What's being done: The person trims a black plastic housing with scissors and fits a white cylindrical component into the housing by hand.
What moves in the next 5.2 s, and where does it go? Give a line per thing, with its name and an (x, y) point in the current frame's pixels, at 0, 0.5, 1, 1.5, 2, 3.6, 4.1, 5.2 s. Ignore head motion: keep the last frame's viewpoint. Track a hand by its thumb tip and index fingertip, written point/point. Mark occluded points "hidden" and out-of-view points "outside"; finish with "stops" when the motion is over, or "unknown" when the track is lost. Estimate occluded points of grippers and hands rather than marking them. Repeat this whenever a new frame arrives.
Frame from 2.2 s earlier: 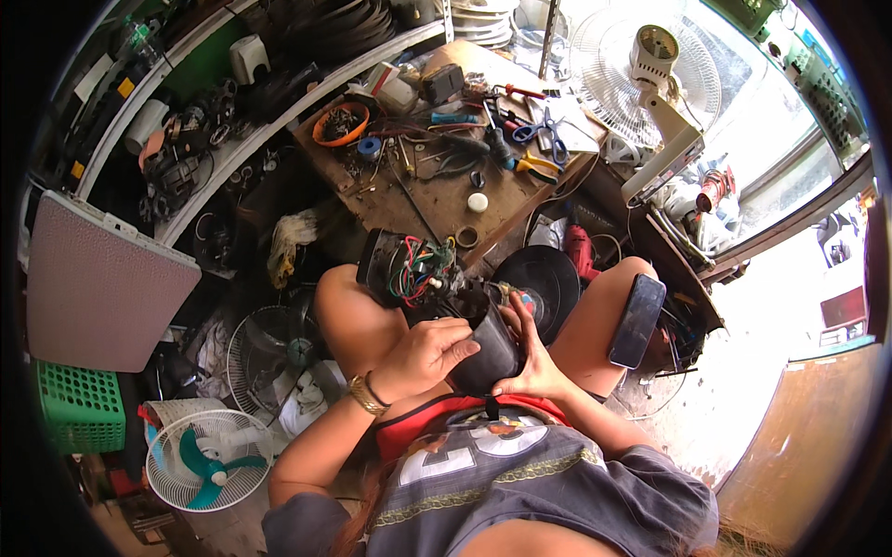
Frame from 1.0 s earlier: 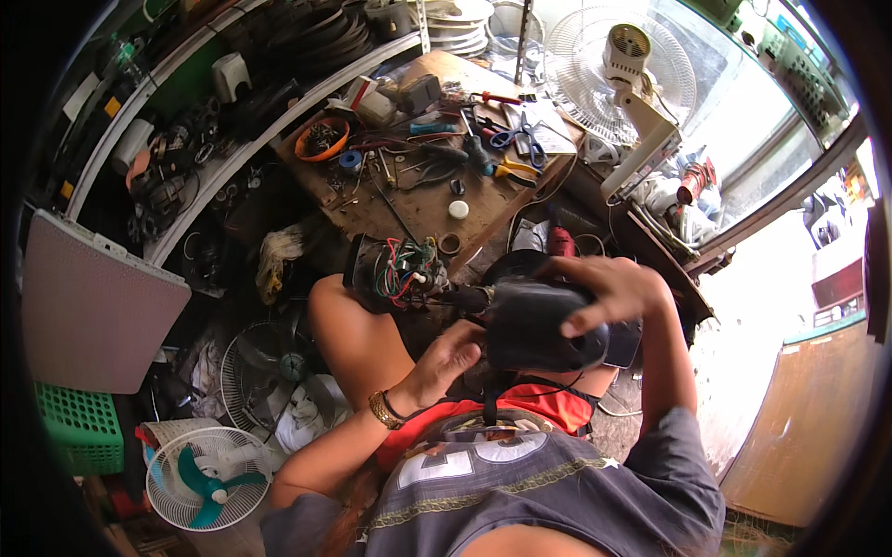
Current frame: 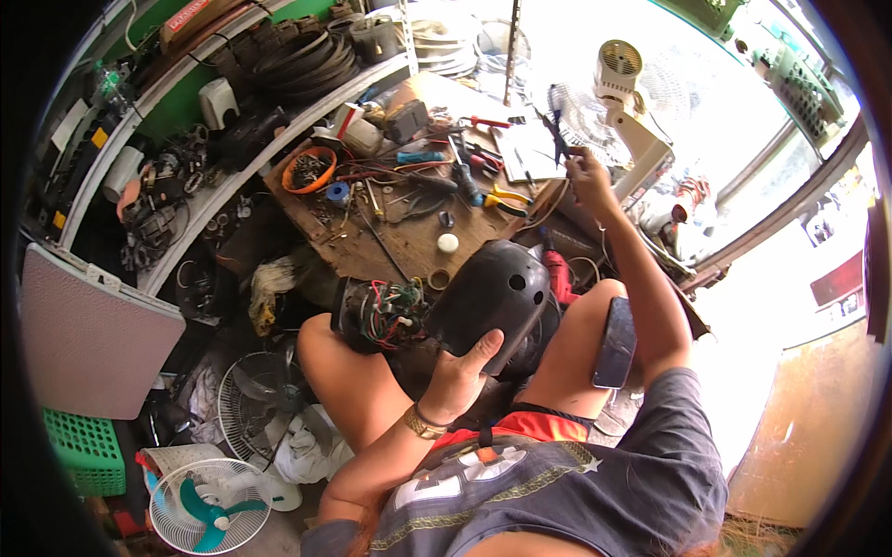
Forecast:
black plastic motor housing: (488, 302) (494, 286) (487, 282) (486, 284) (478, 281) (480, 277) (483, 272) (491, 278)
blue-handled scissors: (559, 134) (642, 306) (595, 295) (581, 293) (582, 300) (561, 285) (567, 283) (580, 311)
left hand: (500, 335)/(501, 303) (527, 327)/(527, 316) (531, 322)/(524, 308) (530, 325)/(528, 305) (521, 324)/(515, 307) (512, 318)/(503, 295) (512, 314)/(505, 291) (524, 317)/(517, 312)
right hand: (573, 163)/(579, 150) (662, 319)/(670, 316) (612, 325)/(630, 321) (580, 314)/(601, 301) (564, 302)/(571, 309) (556, 298)/(584, 297) (554, 286)/(571, 278) (548, 290)/(560, 325)

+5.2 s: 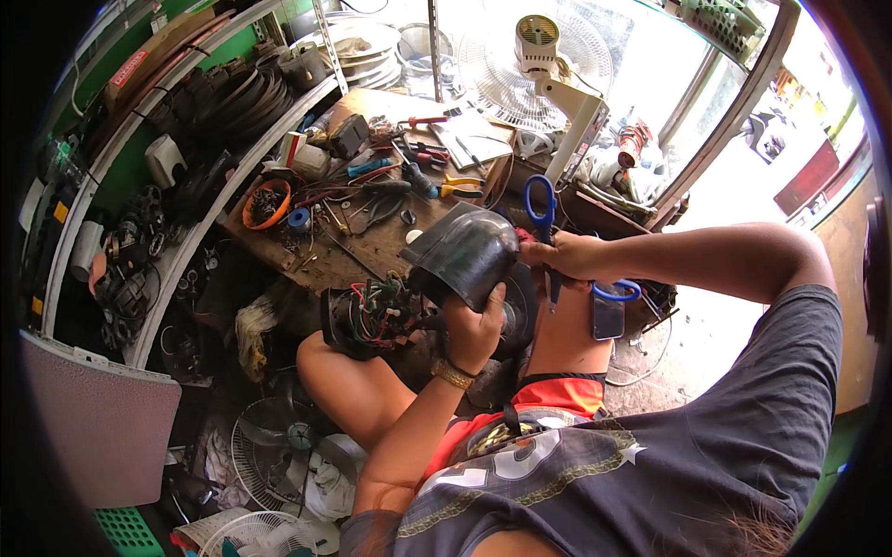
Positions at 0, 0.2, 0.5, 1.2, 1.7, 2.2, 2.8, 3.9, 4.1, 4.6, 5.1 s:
black plastic motor housing: (461, 255) (456, 254) (448, 244) (448, 252) (452, 253) (449, 254) (444, 249) (448, 253) (453, 260) (443, 258) (429, 253)
blue-handled scissors: (552, 258) (547, 259) (536, 230) (545, 284) (543, 263) (545, 263) (534, 250) (536, 260) (540, 271) (534, 279) (522, 226)
left hand: (502, 281)/(495, 280) (496, 284)/(491, 282) (486, 274)/(483, 273) (481, 284)/(473, 279) (491, 289)/(485, 282) (488, 291)/(478, 283) (484, 283)/(479, 278) (485, 293)/(474, 279) (487, 296)/(476, 283) (476, 292)/(467, 283) (454, 280)/(442, 267)
right hand: (518, 252)/(539, 282) (514, 253)/(536, 281) (512, 241)/(525, 263) (509, 250)/(519, 289) (507, 248)/(523, 285) (509, 249)/(528, 289) (504, 247)/(519, 272) (502, 257)/(522, 284) (507, 261)/(524, 293) (505, 255)/(525, 286) (516, 238)/(522, 228)

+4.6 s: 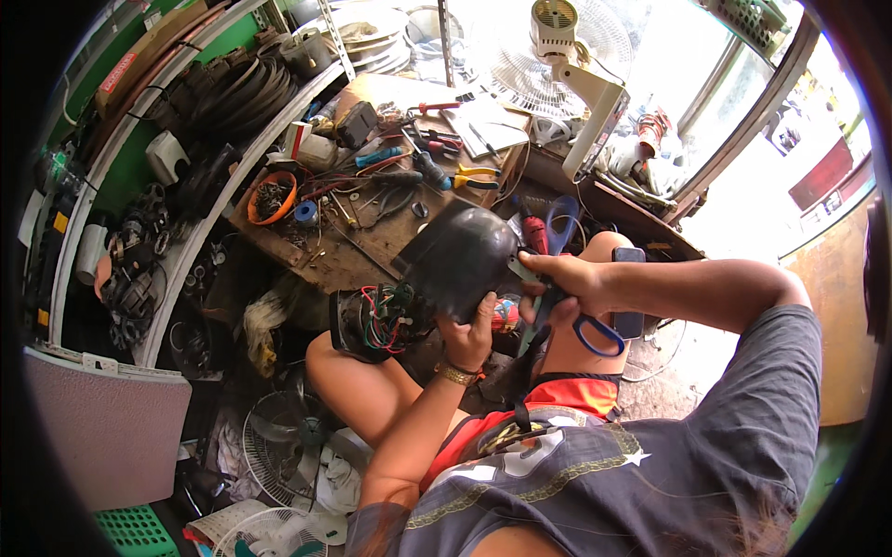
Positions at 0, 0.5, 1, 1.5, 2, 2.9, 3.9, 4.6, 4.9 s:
black plastic motor housing: (457, 258) (442, 252) (444, 251) (458, 256) (445, 251) (436, 253) (439, 256) (446, 249) (440, 254)
blue-handled scissors: (553, 281) (537, 223) (537, 228) (540, 240) (530, 249) (531, 269) (491, 245) (518, 232) (523, 256)
left hand: (492, 294)/(483, 283) (469, 281)/(457, 266) (485, 282)/(478, 271) (502, 282)/(492, 278) (488, 279)/(480, 274) (474, 281)/(465, 265) (481, 271)/(465, 254) (477, 277)/(460, 262) (476, 276)/(461, 262)
right hand: (523, 254)/(544, 289) (535, 238)/(542, 226) (539, 235)/(552, 221) (526, 242)/(543, 250) (519, 240)/(528, 265) (517, 250)/(525, 268) (524, 253)/(515, 235) (509, 247)/(507, 233) (507, 249)/(523, 256)

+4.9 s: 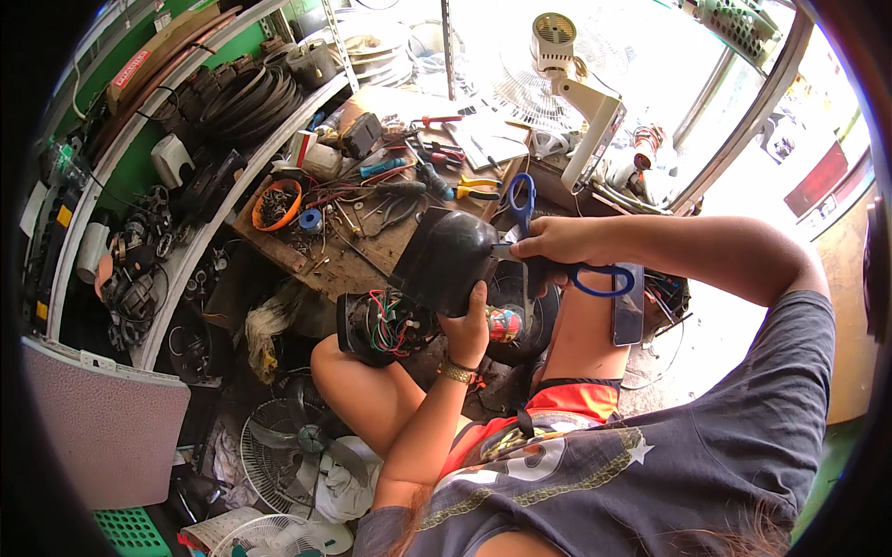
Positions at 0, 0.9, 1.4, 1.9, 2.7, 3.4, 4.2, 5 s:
black plastic motor housing: (445, 260) (460, 264) (461, 256) (468, 258) (481, 284) (500, 319) (511, 319) (474, 300)
blue-handled scissors: (531, 252) (506, 205) (497, 200) (517, 127) (507, 207) stops
left hand: (480, 282)/(465, 269) (465, 274)/(472, 263) (457, 271)/(454, 278) (449, 270)/(456, 258) (471, 305)/(490, 283) (530, 341)/(528, 293) (496, 347)/(492, 309) (500, 371)/(503, 374)
right hand: (510, 255)/(526, 262) (520, 227)/(511, 212) (520, 204)/(513, 183) (513, 131)/(515, 128) (518, 261)/(520, 251) (539, 344)/(508, 262) (537, 341)/(528, 263) (504, 345)/(503, 259)

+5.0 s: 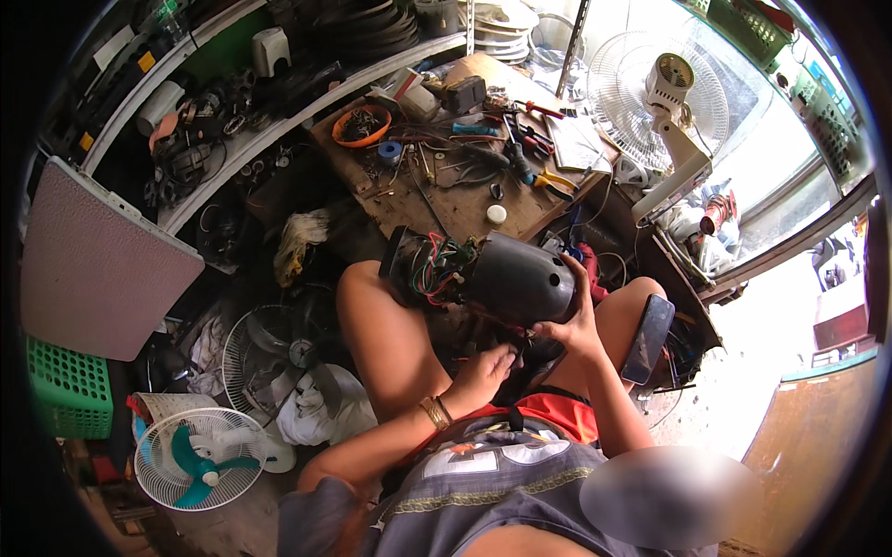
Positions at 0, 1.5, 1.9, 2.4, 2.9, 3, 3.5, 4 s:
black plastic motor housing: (520, 280) (445, 271) (446, 272) (445, 274) (445, 278) (445, 278) (448, 273) (455, 272)
left hand: (513, 356)/(513, 362) (393, 276)/(385, 243) (394, 274)/(386, 237) (392, 276)/(386, 238) (446, 298)/(390, 234) (453, 299)/(391, 234) (446, 285)/(391, 228) (453, 286)/(407, 226)
right hand: (531, 332)/(560, 254) (465, 317)/(475, 236) (465, 318)/(474, 237) (461, 321)/(477, 243) (457, 333)/(475, 255) (456, 335)/(475, 256) (487, 307)/(472, 248) (500, 229)/(488, 218)

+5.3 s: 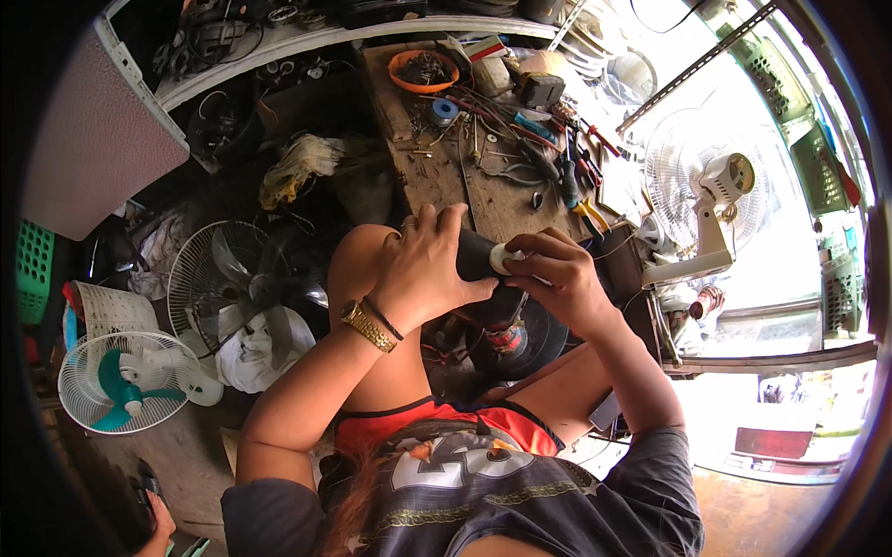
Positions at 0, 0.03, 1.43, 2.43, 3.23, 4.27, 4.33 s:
black plastic motor housing: (481, 276) (481, 276) (481, 271) (487, 266) (499, 275) stops
white cylindrical knob: (503, 259) (503, 259) (513, 280) (518, 275) (529, 281) (523, 274) (522, 275)
left hand: (481, 282)/(455, 207) (481, 282)/(455, 207) (487, 293)/(469, 222) (497, 292)/(480, 222) (505, 297)/(509, 229) (503, 292)/(497, 246) (503, 291)/(493, 244)
right hand: (514, 278)/(512, 263) (514, 279)/(511, 264) (508, 276)/(516, 268) (524, 296)/(528, 265) (531, 280)/(534, 287) (541, 287)/(524, 264) (540, 290)/(524, 268)

